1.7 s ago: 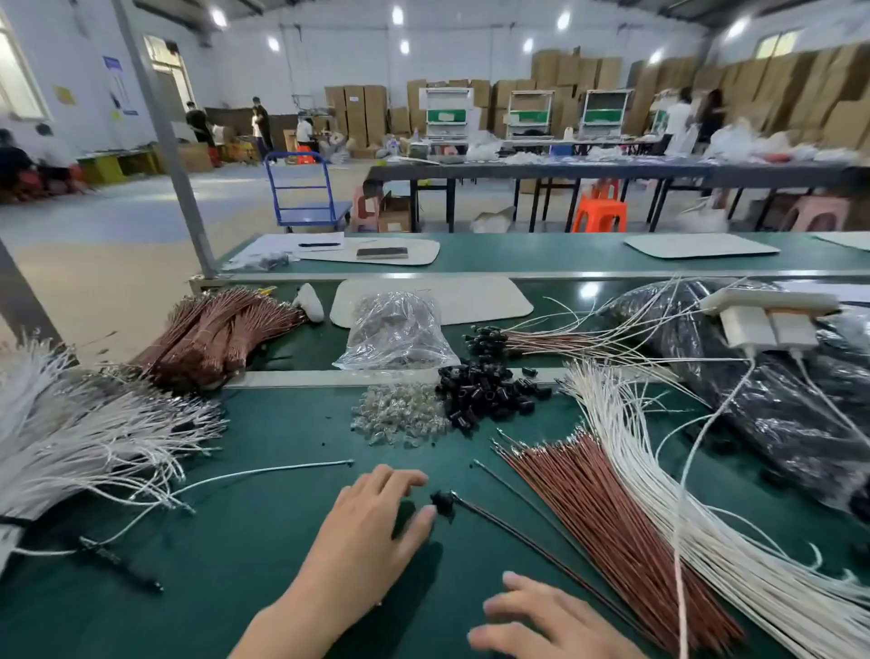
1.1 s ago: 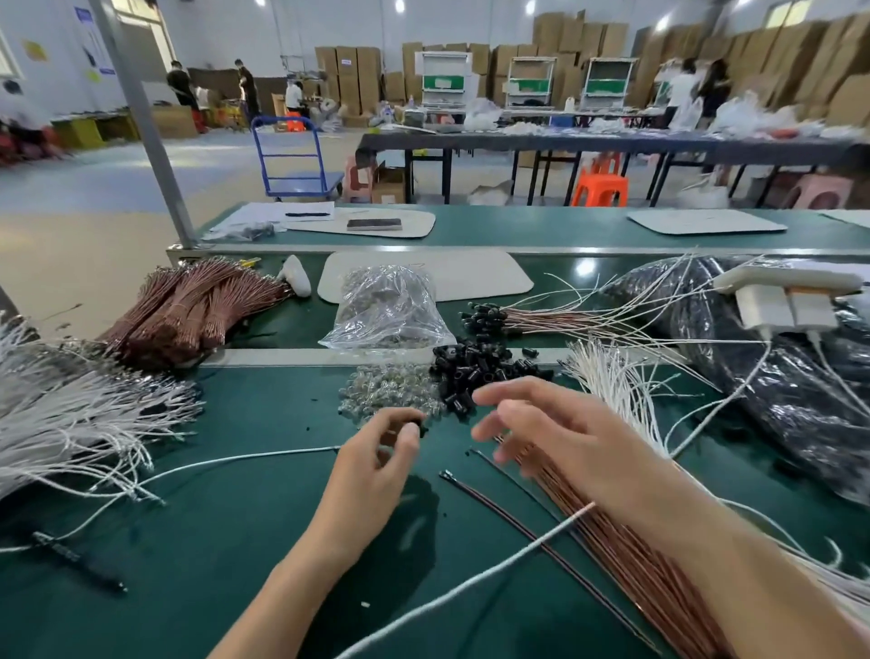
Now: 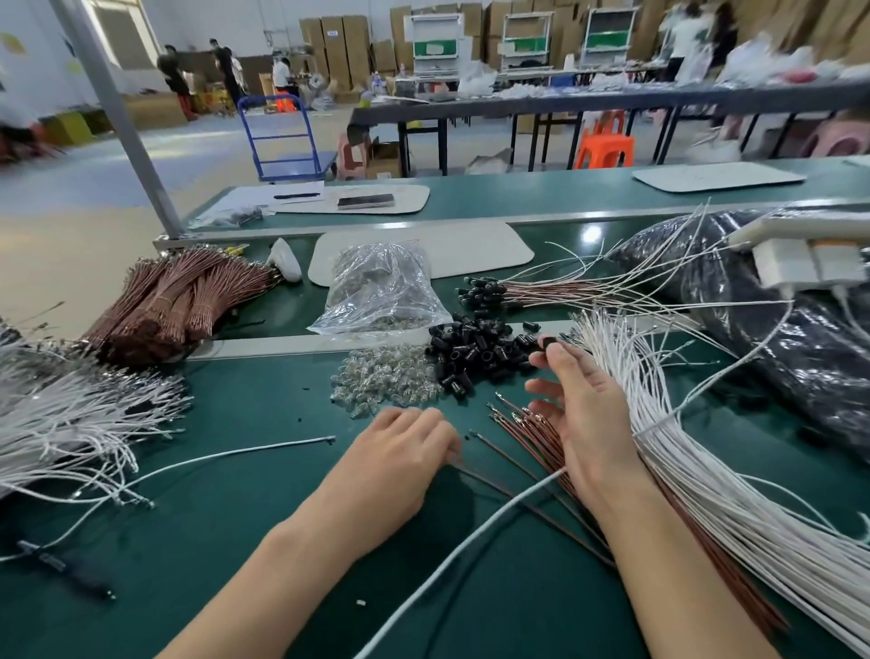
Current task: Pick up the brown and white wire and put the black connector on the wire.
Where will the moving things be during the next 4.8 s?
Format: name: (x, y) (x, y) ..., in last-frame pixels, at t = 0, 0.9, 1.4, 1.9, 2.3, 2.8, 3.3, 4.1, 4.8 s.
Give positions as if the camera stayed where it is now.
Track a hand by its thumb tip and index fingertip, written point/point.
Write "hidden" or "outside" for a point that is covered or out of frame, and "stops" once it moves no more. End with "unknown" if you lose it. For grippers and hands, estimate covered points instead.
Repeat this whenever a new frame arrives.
black connector: (548, 344) (476, 374) (513, 355) (488, 375) (487, 372) (478, 376) (481, 375) (501, 375) (488, 383)
brown wire: (533, 510) (371, 420) (391, 400) (398, 408) (400, 405) (409, 410) (469, 385) (495, 380) (505, 375)
white wire: (159, 470) (159, 470) (159, 470) (159, 470) (159, 470) (159, 470) (159, 470) (159, 470) (202, 302)
left hand: (440, 453)/(449, 455) (364, 424)/(368, 421) (382, 412)/(381, 402) (395, 414)/(392, 415) (391, 415)/(393, 418) (396, 421)/(403, 421) (402, 426)/(401, 423) (261, 442)/(274, 418) (236, 296)/(224, 283)
right hand: (551, 347)/(540, 341) (480, 377)/(463, 370) (513, 366)/(503, 340) (490, 378)/(493, 343) (485, 387)/(479, 357) (476, 385)/(473, 357) (477, 385)/(472, 357) (496, 385)/(489, 359) (483, 388)/(481, 360)

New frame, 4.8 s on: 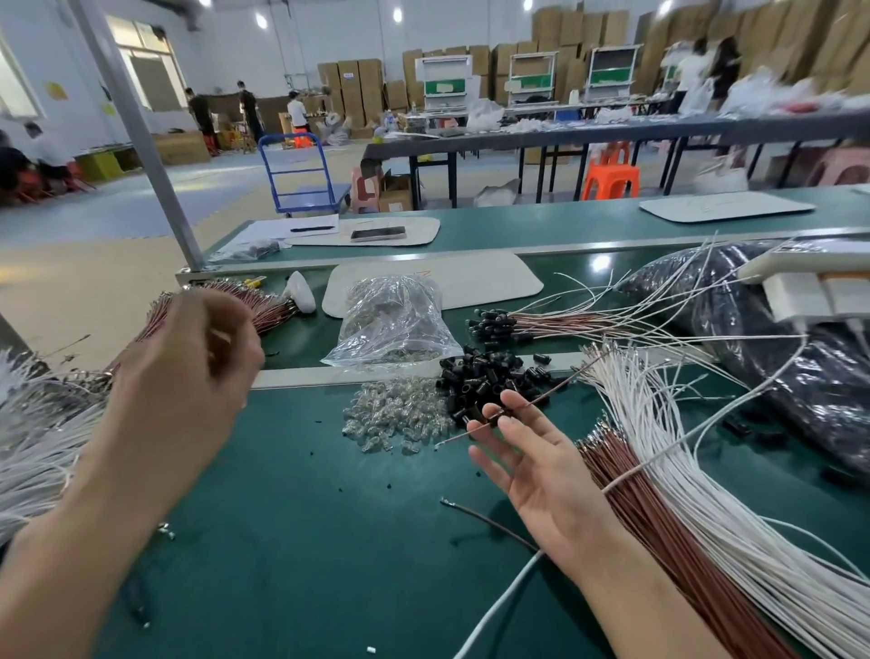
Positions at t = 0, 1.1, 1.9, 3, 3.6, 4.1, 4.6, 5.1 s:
black connector: (500, 419) (503, 424) (503, 427) (533, 448) (523, 419) (523, 414) (504, 423) (491, 411)
brown wire: (517, 409) (521, 414) (512, 423) (534, 445) (541, 409) (529, 410) (514, 409) (502, 408)
white wire: (224, 340) (351, 406) (365, 415) (367, 422) (352, 416) (360, 417) (348, 419) (325, 424)
left hand: (257, 335)/(246, 324) (308, 401)/(318, 392) (437, 443)/(427, 422) (426, 446)/(426, 428) (421, 439)/(420, 425) (429, 445)/(429, 433) (419, 439)/(416, 431) (403, 430)/(406, 416)
right hand: (495, 423)/(493, 396) (508, 418)/(492, 404) (507, 414)/(501, 400) (521, 422)/(520, 401) (527, 409)/(519, 378) (528, 405)/(523, 376) (511, 415)/(500, 384) (502, 416)/(498, 393)

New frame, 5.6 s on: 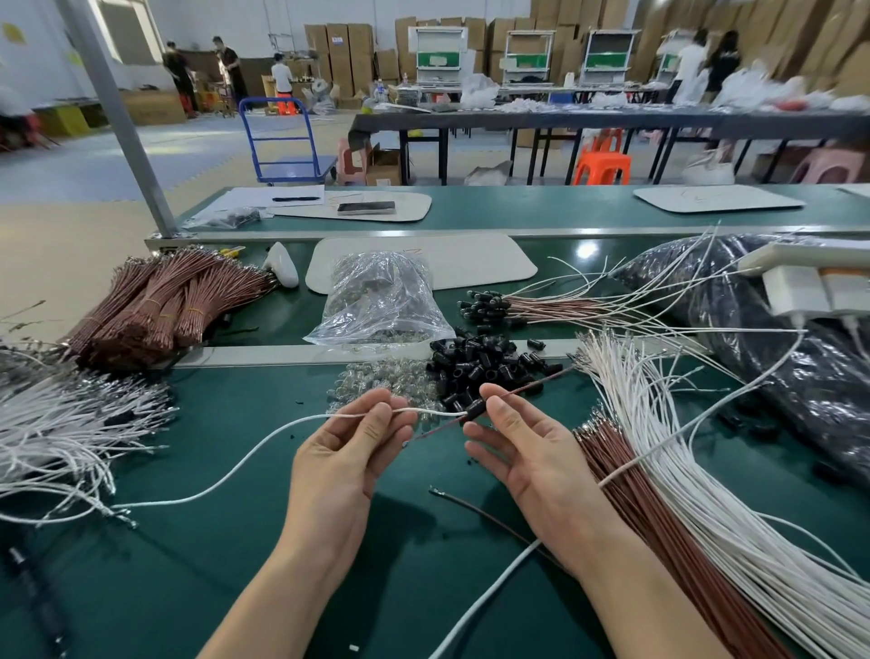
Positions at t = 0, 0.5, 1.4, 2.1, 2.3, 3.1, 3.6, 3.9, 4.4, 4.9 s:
black connector: (476, 409) (484, 405) (462, 418) (453, 424) (454, 424) (448, 429) (438, 422) (435, 420) (450, 430) (441, 422)
brown wire: (493, 399) (502, 399) (505, 400) (507, 404) (510, 405) (512, 419) (502, 412) (499, 399) (523, 418) (515, 404)
white wire: (292, 423) (297, 472) (286, 469) (275, 400) (300, 492) (330, 455) (447, 415) (428, 418) (425, 433) (549, 381)
left hand: (381, 411)/(387, 396) (394, 413)/(401, 394) (430, 426)/(430, 414) (433, 430)/(431, 426) (441, 439)/(440, 431) (439, 437)/(443, 431) (433, 433)/(432, 428) (425, 432)/(428, 424) (451, 438)/(444, 430) (431, 437)/(437, 428)
right hand: (486, 404)/(473, 389) (493, 404)/(479, 392) (476, 413)/(459, 399) (468, 424)/(453, 406) (466, 421)/(453, 407) (565, 372)/(553, 375) (660, 362)/(605, 355) (505, 385)/(481, 373) (467, 413)/(456, 421) (568, 370)/(555, 385)

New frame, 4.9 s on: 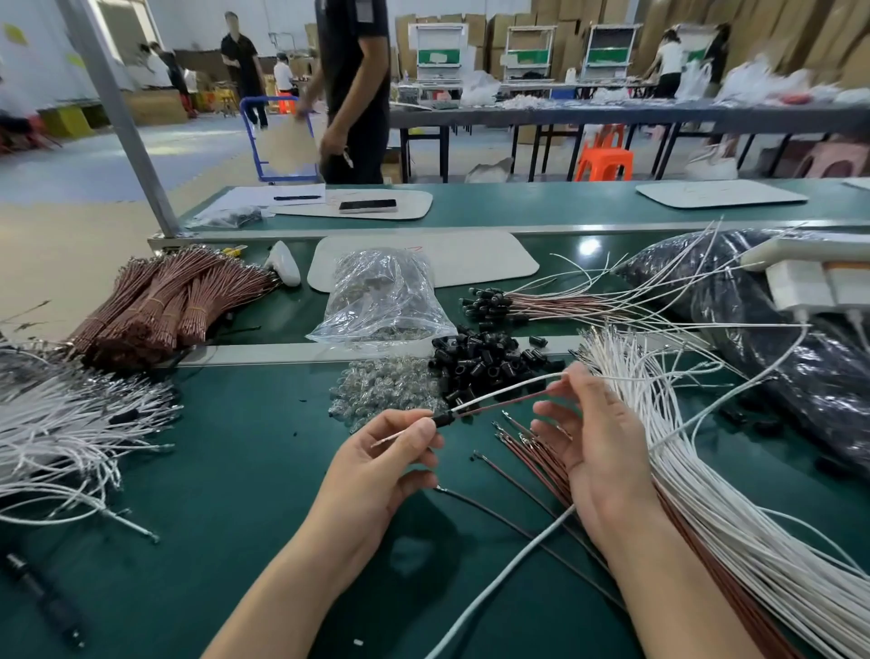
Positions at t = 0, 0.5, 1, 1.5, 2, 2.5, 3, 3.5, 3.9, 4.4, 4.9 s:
black connector: (443, 417) (468, 415) (456, 428) (458, 430) (459, 426) (474, 417) (474, 414) (476, 415) (472, 419) (472, 425) (479, 425)
brown wire: (517, 399) (548, 402) (546, 407) (546, 391) (544, 392) (545, 392) (545, 390) (546, 392) (547, 402) stops
white wire: (551, 376) (609, 405) (584, 387) stops
left hand: (433, 432)/(439, 423) (438, 431)/(444, 421) (441, 435)/(452, 435) (448, 441)/(449, 452) (441, 437)/(447, 446) (442, 435)/(449, 439) (434, 431)/(440, 447) (434, 435)/(442, 452) (433, 433)/(443, 450) (439, 435)/(449, 450) (442, 435)/(453, 452)
right hand: (569, 365)/(556, 380) (480, 408)/(466, 393) (466, 412)/(451, 405) (466, 411)/(449, 399) (467, 411)/(454, 399) (453, 432)/(452, 404) (451, 429)/(456, 390) (451, 431)/(455, 392) (476, 410)/(456, 406) (449, 435)/(455, 423) (453, 436)/(463, 419)

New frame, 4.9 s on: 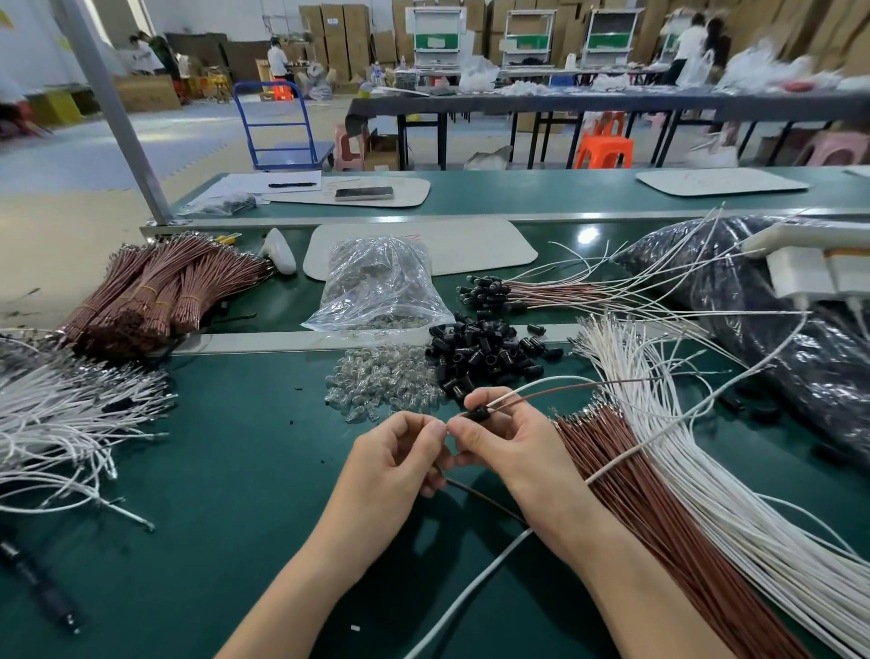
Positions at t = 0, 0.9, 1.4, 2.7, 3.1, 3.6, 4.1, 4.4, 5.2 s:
black connector: (477, 413) (495, 405) (493, 404) (484, 414) (483, 416) (482, 421) (485, 422) (463, 415) (451, 413)
brown wire: (549, 390) (554, 398) (552, 400) (549, 404) (546, 404) (544, 406) (545, 407) (536, 404) (530, 402)
small clear plastic insert: hidden (365, 394) (450, 416) (449, 425) (447, 429) (445, 430) (449, 432) (438, 422) (432, 418)
left hand: (440, 423)/(451, 440) (366, 402)/(373, 402) (445, 427)/(447, 412) (442, 440)/(451, 420) (447, 443)/(452, 424) (444, 442)/(448, 425) (445, 444)/(446, 427) (436, 432)/(430, 422) (433, 430)/(430, 420)
right hand: (451, 425)/(461, 407) (469, 416)/(477, 394) (467, 410)/(478, 390) (455, 420)/(464, 408) (453, 422)/(464, 410) (455, 429)/(461, 414) (457, 432)/(464, 417) (471, 391)/(447, 397) (461, 410)/(435, 399)

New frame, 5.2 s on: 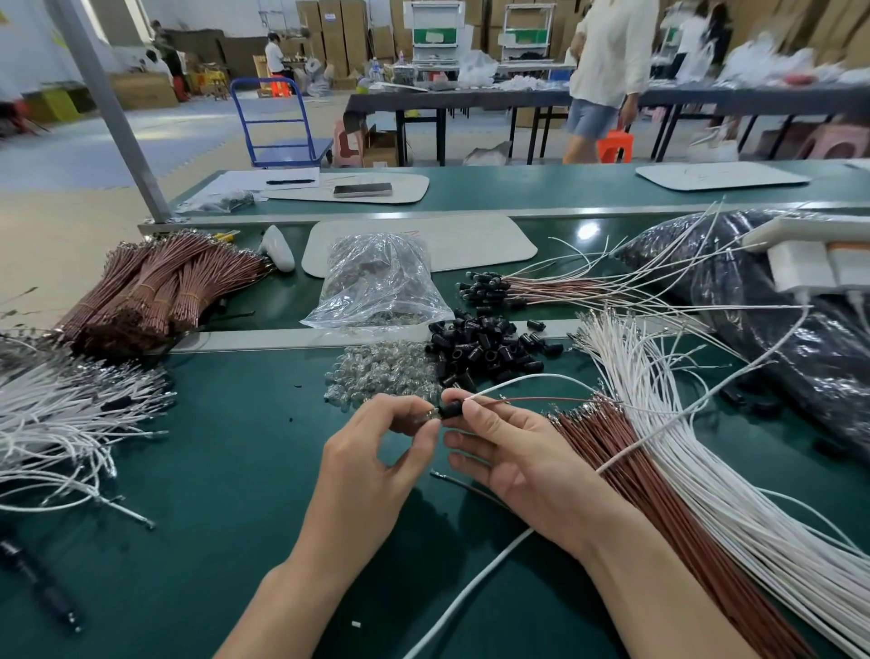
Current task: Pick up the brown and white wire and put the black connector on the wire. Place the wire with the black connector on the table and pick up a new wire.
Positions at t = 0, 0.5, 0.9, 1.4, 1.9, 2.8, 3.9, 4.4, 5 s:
black connector: (451, 409) (447, 418) (440, 412) (409, 417) (405, 421) (251, 379) (497, 286) (488, 292) (488, 292)
brown wire: (530, 398) (528, 396) (526, 396) (519, 407) (516, 407) (380, 375) (578, 284) (566, 292) (566, 292)
white wire: (578, 382) (577, 376) (588, 388) (579, 404) (580, 404) (442, 374) (634, 276) (624, 284) (624, 284)
brown wire: (510, 508) (510, 508) (510, 508) (510, 508) (510, 508) (510, 508) (510, 508) (536, 525) (312, 401)
left hand: (433, 426)/(430, 416) (440, 434)/(442, 417) (437, 425)/(434, 406) (427, 409)/(404, 446) (418, 419)/(411, 451) (247, 371)/(255, 376) (508, 308)/(511, 286) (465, 494)/(462, 489) (300, 409)/(326, 399)
right hand: (462, 406)/(435, 395) (458, 413)/(435, 405) (458, 406)/(460, 398) (449, 411)/(443, 411) (452, 414)/(445, 419) (492, 374)/(476, 362) (650, 282)/(648, 259) (504, 374)/(496, 349) (463, 376)/(470, 371)

